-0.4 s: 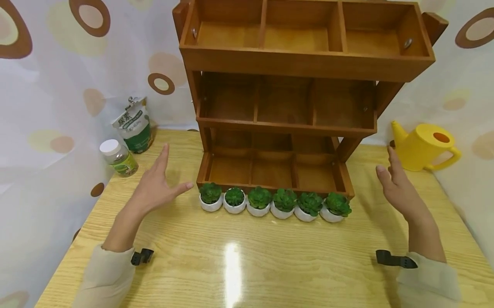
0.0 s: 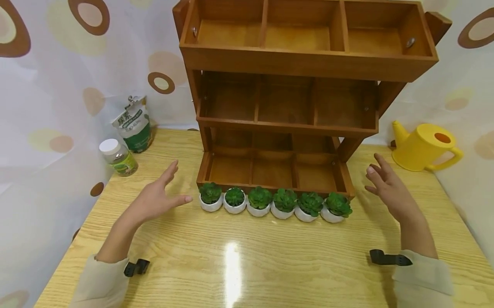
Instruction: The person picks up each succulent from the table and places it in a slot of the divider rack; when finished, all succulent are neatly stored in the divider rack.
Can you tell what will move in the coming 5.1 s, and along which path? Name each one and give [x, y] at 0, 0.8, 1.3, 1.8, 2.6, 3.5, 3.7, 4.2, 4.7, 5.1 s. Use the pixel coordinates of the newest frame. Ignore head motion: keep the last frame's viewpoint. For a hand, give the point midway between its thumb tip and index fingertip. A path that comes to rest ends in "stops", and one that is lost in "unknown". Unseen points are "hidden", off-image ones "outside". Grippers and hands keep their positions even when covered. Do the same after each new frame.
green succulent in white pot: [211, 198] [211, 198] [212, 197] [211, 198] [211, 198] [204, 192] [205, 184] [210, 171] [220, 164] [229, 161]
left hand: [193, 176] [211, 193] [212, 193] [215, 195] [216, 195] [210, 189] [210, 183] [216, 170] [225, 163] [232, 161]
right hand: [372, 160] [351, 170] stops

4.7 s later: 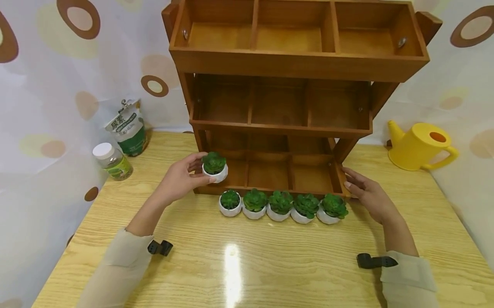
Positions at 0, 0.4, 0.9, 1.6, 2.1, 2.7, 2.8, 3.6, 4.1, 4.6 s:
green succulent in white pot: [215, 167] [224, 164] [228, 162] [232, 166] stops
left hand: [220, 166] [227, 163] [233, 160] [237, 164] [236, 163] [236, 162] [235, 163] [231, 192] [226, 199] [230, 201]

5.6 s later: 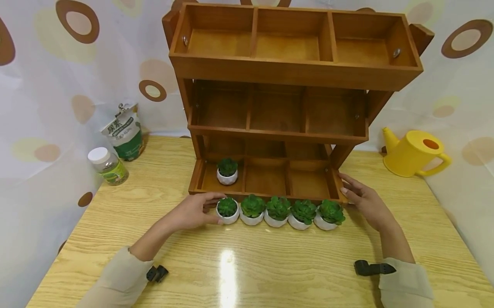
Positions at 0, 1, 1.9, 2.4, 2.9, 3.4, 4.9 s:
green succulent in white pot: [228, 210] [227, 214] [233, 191] [247, 182] [256, 176] [263, 173] [272, 175]
left hand: [232, 207] [236, 210] [241, 188] [254, 180] [263, 174] [270, 171] [278, 172]

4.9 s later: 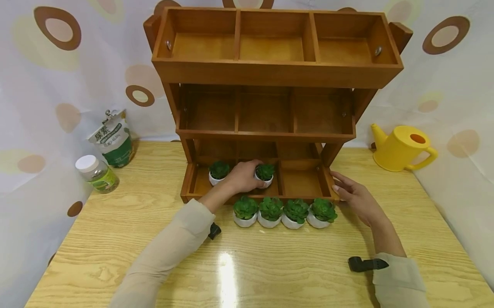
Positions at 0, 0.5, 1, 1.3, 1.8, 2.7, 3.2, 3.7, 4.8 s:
green succulent in white pot: [245, 211] [245, 211] [245, 211] [245, 211] [245, 211] [246, 213] [247, 217] [246, 218] [260, 193]
left hand: [270, 172] [268, 169] [255, 173] [239, 187] [235, 211] [248, 209] [253, 214] [254, 216] [266, 192]

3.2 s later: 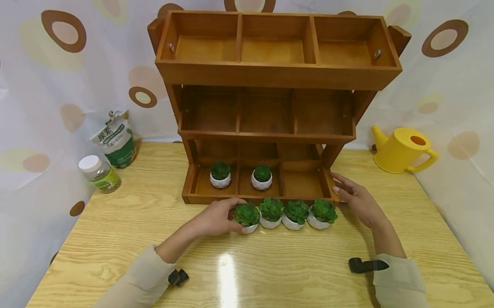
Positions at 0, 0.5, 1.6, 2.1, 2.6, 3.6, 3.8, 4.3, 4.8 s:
green succulent in white pot: [248, 217] [247, 219] [260, 194] [266, 185] [274, 181] [298, 179] [305, 176] [310, 177] [314, 178]
left hand: [254, 215] [255, 217] [267, 192] [273, 184] [282, 179] [306, 176] [310, 173] [314, 174] [319, 176]

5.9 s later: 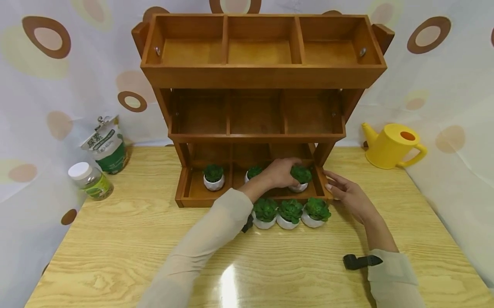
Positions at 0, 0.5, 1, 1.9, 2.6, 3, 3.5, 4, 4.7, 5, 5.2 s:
green succulent in white pot: [265, 213] [265, 213] [265, 213] [265, 213] [265, 213] [267, 215] [269, 217] [270, 218] [267, 213] [265, 205] [262, 198]
left hand: [305, 172] [303, 166] [283, 173] [259, 203] [263, 210] [269, 211] [274, 214] [275, 216] [273, 210] [270, 202] [267, 196]

